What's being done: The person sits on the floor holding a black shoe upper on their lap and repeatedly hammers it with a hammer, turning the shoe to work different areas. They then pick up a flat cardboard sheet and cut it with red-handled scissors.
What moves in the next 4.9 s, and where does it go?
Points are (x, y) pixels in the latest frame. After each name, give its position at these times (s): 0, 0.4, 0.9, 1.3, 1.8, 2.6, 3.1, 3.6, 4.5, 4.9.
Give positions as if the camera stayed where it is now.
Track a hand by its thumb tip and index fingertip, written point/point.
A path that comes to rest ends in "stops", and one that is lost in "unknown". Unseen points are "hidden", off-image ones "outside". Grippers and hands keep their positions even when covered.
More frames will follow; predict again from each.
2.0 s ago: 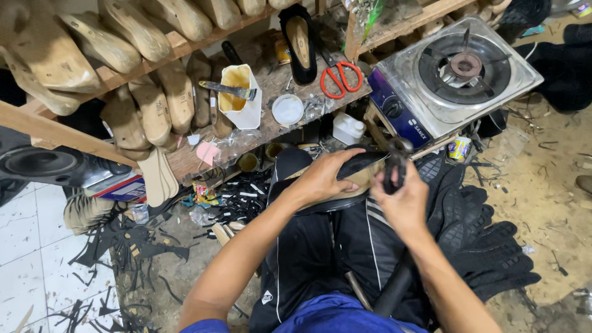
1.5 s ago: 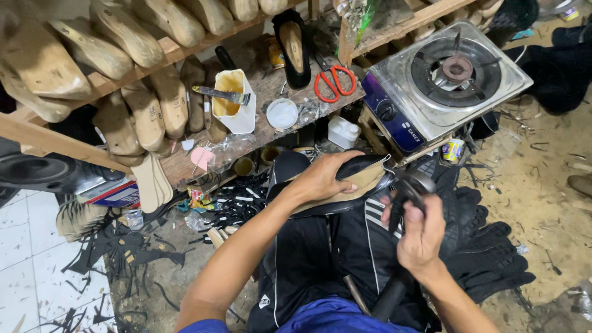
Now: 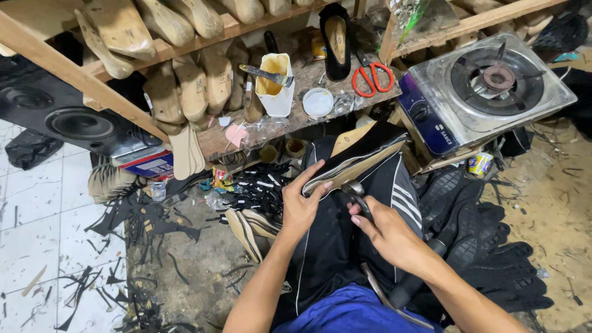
black shoe upper on a wooden last: (356, 157) (370, 186) (367, 209) (370, 227) (373, 216) (370, 205) (380, 238) (363, 220) (368, 238) (382, 238)
black-handled metal pincers: (359, 200) (372, 235) (354, 241) (350, 258) (365, 242) (344, 235) (349, 324) stops
left hand: (330, 183)/(324, 161) (340, 225)/(343, 200) (330, 231)/(332, 206) (336, 244)/(338, 221) (342, 232)/(340, 209) (332, 227)/(335, 198) (312, 241)/(329, 224) (349, 234)/(346, 212) (352, 217)/(342, 189) (377, 218)/(367, 190)
right hand: (355, 217)/(356, 208) (367, 256)/(376, 246) (350, 255)/(359, 248) (346, 270)/(357, 267) (360, 253)/(371, 251) (342, 246)/(350, 240) (412, 220)/(407, 205) (369, 282)/(388, 249) (401, 258)/(377, 249) (396, 256)/(376, 248)

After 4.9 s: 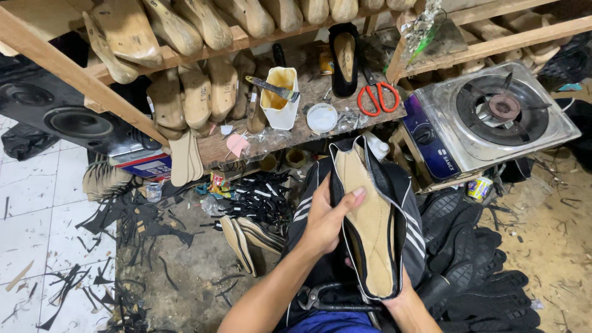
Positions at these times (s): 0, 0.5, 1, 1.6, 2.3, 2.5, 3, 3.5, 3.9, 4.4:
black shoe upper on a wooden last: (368, 220) (395, 161) (421, 149) (427, 169) (412, 177) (407, 175) (409, 172) (406, 177) (395, 170) (386, 166)
black-handled metal pincers: (331, 296) (314, 301) (480, 163) (491, 152) (477, 193) (445, 191) (450, 191) (444, 189) (431, 178) (410, 173)
left hand: (363, 192)/(356, 168) (411, 179)/(415, 137) (435, 152)/(435, 125) (436, 170)/(443, 145) (428, 187)/(433, 153) (422, 184)/(433, 147) (422, 180)/(440, 147) (419, 181)/(436, 147) (407, 178)/(416, 145) (392, 175)/(403, 139)
right hand: (382, 243)/(363, 235) (320, 305)/(323, 287) (440, 174)/(462, 179) (450, 171)/(468, 169) (469, 202)/(451, 201) (435, 195)/(418, 198) (439, 190)/(427, 202) (434, 199)/(433, 205) (429, 200)/(429, 191) (417, 193)/(425, 180)

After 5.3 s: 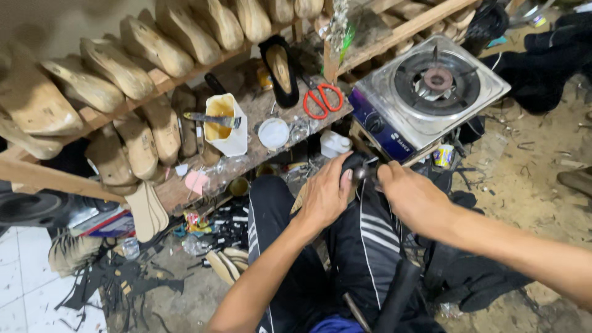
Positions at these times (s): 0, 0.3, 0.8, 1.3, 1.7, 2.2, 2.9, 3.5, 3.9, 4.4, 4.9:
black shoe upper on a wooden last: (340, 183) (333, 193) (332, 195) (338, 201) (342, 203) (342, 205) (336, 222) (340, 240) (337, 236) (339, 244) (340, 249)
black-handled metal pincers: (370, 174) (366, 177) (365, 178) (369, 184) (379, 183) (381, 189) (342, 323) stops
hammer with a long flat dark metal head: (399, 293) (399, 293) (399, 293) (399, 293) (399, 293) (399, 293) (413, 289) (398, 212) (383, 203) (371, 182) (364, 205)
left hand: (349, 171)/(349, 150) (348, 168)/(349, 153) (347, 167)/(350, 154) (354, 169)/(358, 159) (357, 171)/(362, 159) (363, 173)/(364, 169) (337, 168)/(349, 160) (345, 206)/(347, 188) (341, 203)/(341, 185) (343, 206)/(341, 185) (344, 211)/(339, 188)
right hand: (386, 194)/(389, 181) (383, 194)/(383, 187) (378, 197)/(381, 190) (375, 201)/(385, 194) (376, 194)/(383, 190) (377, 199)/(378, 191) (398, 314)/(390, 302) (394, 239)/(399, 219) (353, 219)/(355, 206) (359, 208)/(358, 189) (360, 227)/(359, 211)

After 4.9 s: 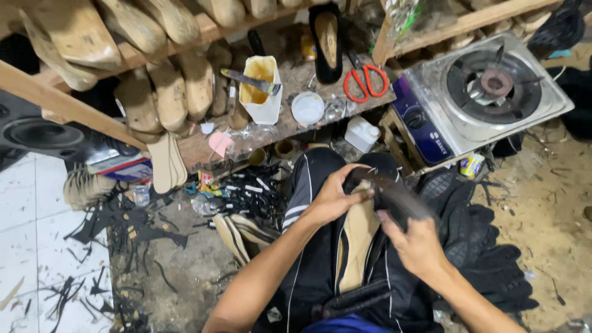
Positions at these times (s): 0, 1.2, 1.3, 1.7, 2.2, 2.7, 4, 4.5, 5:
black shoe upper on a wooden last: (357, 233) (356, 236) (354, 238) (355, 237) (355, 237) (355, 232) (349, 160) (346, 168) (362, 185)
black-handled metal pincers: (352, 302) (352, 302) (352, 302) (352, 302) (352, 302) (352, 302) (395, 128) (392, 194) (392, 187)
hammer with a long flat dark metal head: (396, 194) (388, 231) (390, 217) (391, 190) (441, 198) (417, 324) hidden (436, 313) (436, 313)
left hand: (370, 197)/(369, 173) (333, 158)/(375, 174) (341, 166)/(375, 174) (369, 197)/(374, 178) (367, 196)/(371, 175) (364, 208)/(359, 193) (331, 145)/(341, 123) (331, 150)/(349, 128) (348, 172)/(368, 147)
right hand: (391, 216)/(393, 199) (381, 243)/(383, 234) (392, 244)/(394, 232) (390, 221)/(389, 202) (394, 202)/(395, 193) (416, 323)/(413, 307) (352, 150)/(376, 122) (387, 213)/(383, 206) (415, 221)/(405, 196)

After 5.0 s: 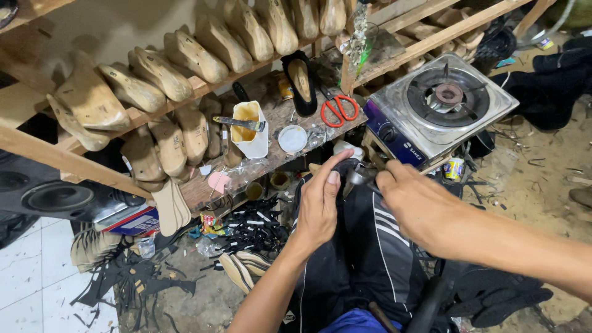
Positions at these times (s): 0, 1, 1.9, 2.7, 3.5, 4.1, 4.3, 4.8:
black shoe upper on a wooden last: (346, 181) (327, 166) (322, 165) (325, 172) (330, 177) (331, 182) (328, 184) (325, 187)
black-handled metal pincers: (366, 175) (336, 158) (335, 159) (339, 169) (346, 186) (334, 196) (348, 206) (351, 201)
left hand: (333, 171)/(345, 152) (317, 161)/(312, 120) (317, 153)/(312, 117) (320, 162)/(314, 127) (323, 170)/(322, 148) (322, 177)/(321, 161) (319, 180)/(320, 165) (318, 184)/(320, 165)
right hand: (397, 207)/(385, 188) (370, 179)/(362, 163) (351, 181)/(350, 169) (342, 191)/(353, 180) (343, 200)/(348, 198) (332, 207)/(338, 195) (336, 208)/(335, 209) (341, 205)/(349, 213)

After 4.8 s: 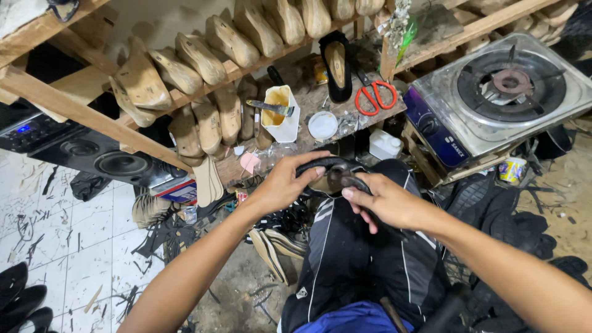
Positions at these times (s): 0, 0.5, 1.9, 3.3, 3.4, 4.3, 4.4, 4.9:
black shoe upper on a wooden last: (331, 176) (329, 175) (371, 209) (371, 220) (373, 220) (369, 223) stops
black-handled metal pincers: (359, 191) (345, 189) (348, 297) stops
hammer with a long flat dark metal head: (446, 309) (446, 309) (446, 282) (392, 173) (400, 162) (407, 209) (431, 207) (395, 202)
left hand: (323, 171)/(329, 153) (321, 173)/(328, 157) (367, 140)/(389, 164) (357, 144)/(387, 160) (356, 145)/(387, 165) (358, 146)/(385, 169) stops
right hand: (347, 195)/(356, 203) (342, 198)/(348, 202) (454, 294)/(455, 272) (389, 187)/(397, 178) (391, 188)/(402, 178) (399, 229)/(404, 216) (409, 229)/(414, 216) (393, 221)/(403, 206)

